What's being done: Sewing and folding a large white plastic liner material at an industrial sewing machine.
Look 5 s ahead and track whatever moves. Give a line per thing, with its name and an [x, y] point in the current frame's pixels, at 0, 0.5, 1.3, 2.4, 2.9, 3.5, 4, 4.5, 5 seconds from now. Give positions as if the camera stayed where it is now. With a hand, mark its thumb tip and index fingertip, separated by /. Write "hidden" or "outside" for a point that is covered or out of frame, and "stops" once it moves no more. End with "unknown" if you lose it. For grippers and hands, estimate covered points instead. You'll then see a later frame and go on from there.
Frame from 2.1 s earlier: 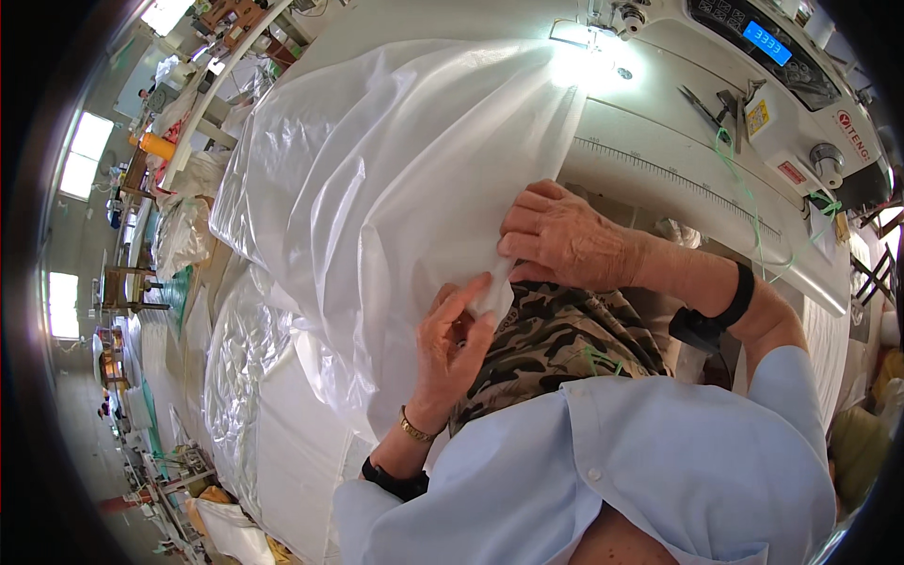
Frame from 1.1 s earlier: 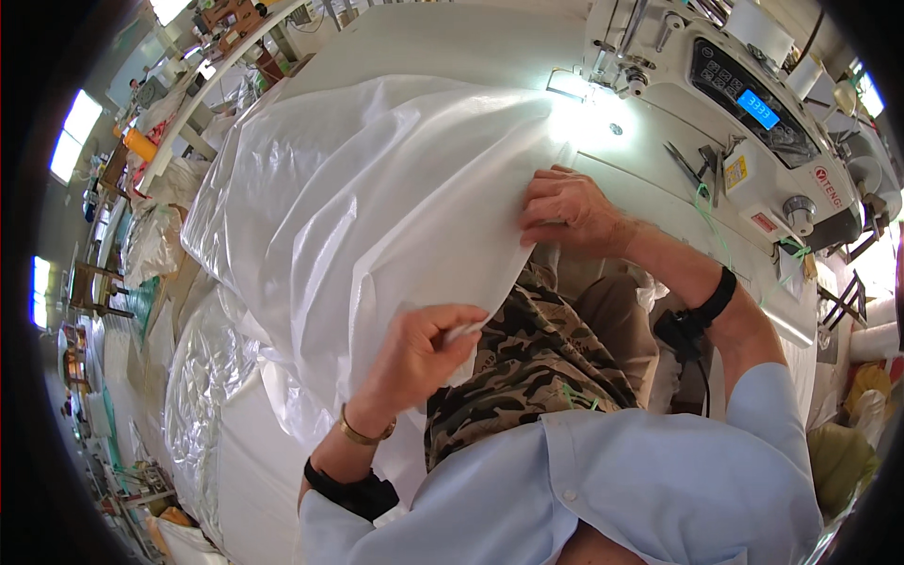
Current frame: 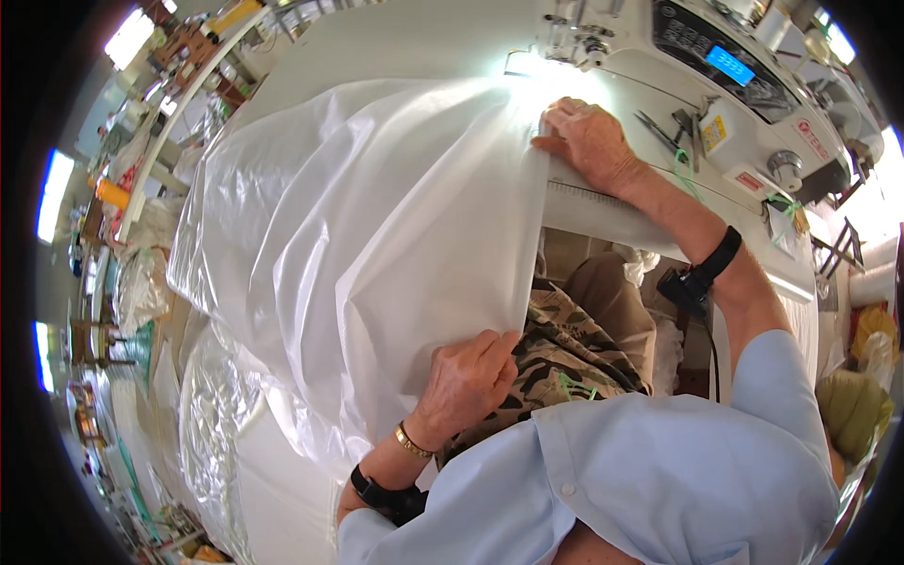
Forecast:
large white plastic liner: [374, 247] [390, 206] [363, 166] [285, 216] [355, 181] [408, 218] [406, 238] [439, 245] [422, 248]
left hand: [502, 357]/[517, 339] [503, 307]/[517, 284] [542, 137]/[542, 144] [127, 240]/[115, 225] [433, 347]/[410, 312] [304, 361]/[302, 334] [408, 368]/[401, 349] [328, 440]/[326, 426] [265, 349]/[272, 361]
right hand: [540, 142]/[553, 124] [536, 144]/[549, 120] [552, 142]/[550, 129] [557, 265]/[554, 246] [506, 252]/[511, 225] [592, 310]/[575, 319] [535, 330]/[523, 320] [402, 338]/[380, 328] [424, 440]/[406, 449]

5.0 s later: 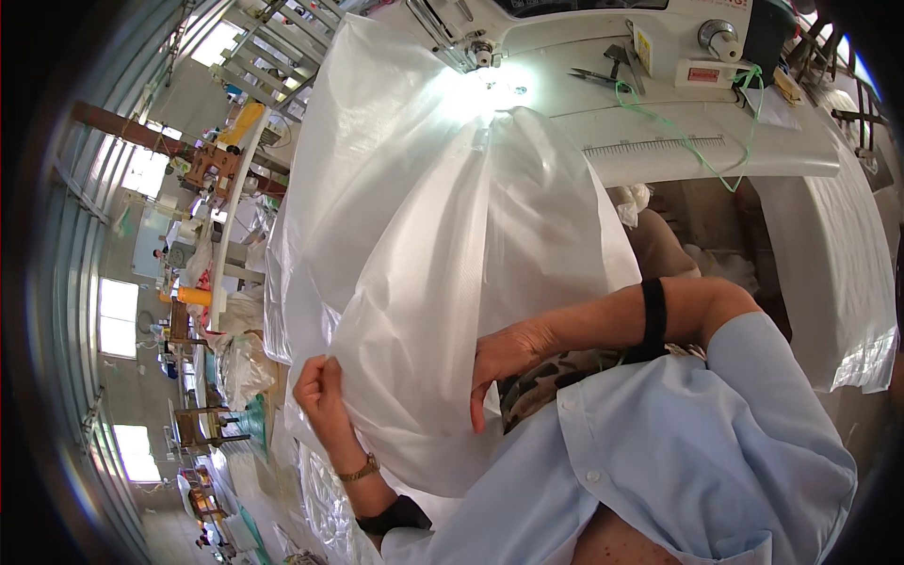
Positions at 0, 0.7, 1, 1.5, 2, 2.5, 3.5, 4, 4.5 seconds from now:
large white plastic liner: [424, 254] [445, 278] [446, 295] [440, 309] [447, 300] [458, 299] [404, 356] [399, 360] [398, 347]
left hand: [332, 356]/[341, 365] [508, 384]/[499, 380] [467, 395]/[471, 392] [495, 385]/[486, 386] [512, 393]/[518, 393] [519, 376]/[524, 393] [479, 400]/[486, 396] [473, 412]/[484, 405] [466, 389]/[476, 402]
right hand: [454, 399]/[451, 416] [530, 439]/[535, 424] [548, 326]/[554, 316] [528, 384]/[531, 381] [537, 415]/[539, 404] [563, 425]/[548, 410] [515, 408]/[482, 409] [513, 404]/[483, 402] [505, 416]/[480, 411]

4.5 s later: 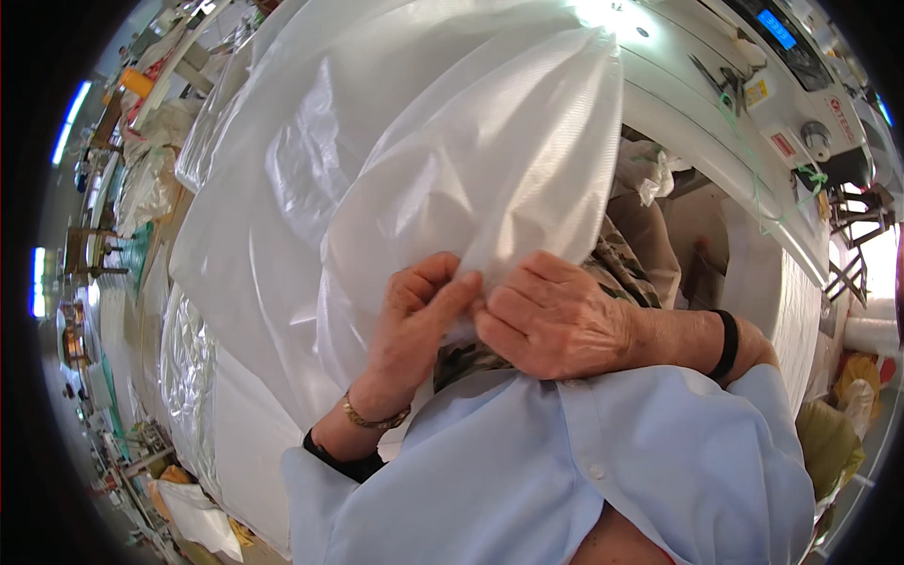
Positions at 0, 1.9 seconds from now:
large white plastic liner: [403, 177] [396, 205]
left hand: [475, 274]/[476, 295] [494, 307]/[477, 271]
right hand: [506, 329]/[482, 309] [510, 289]/[504, 282]

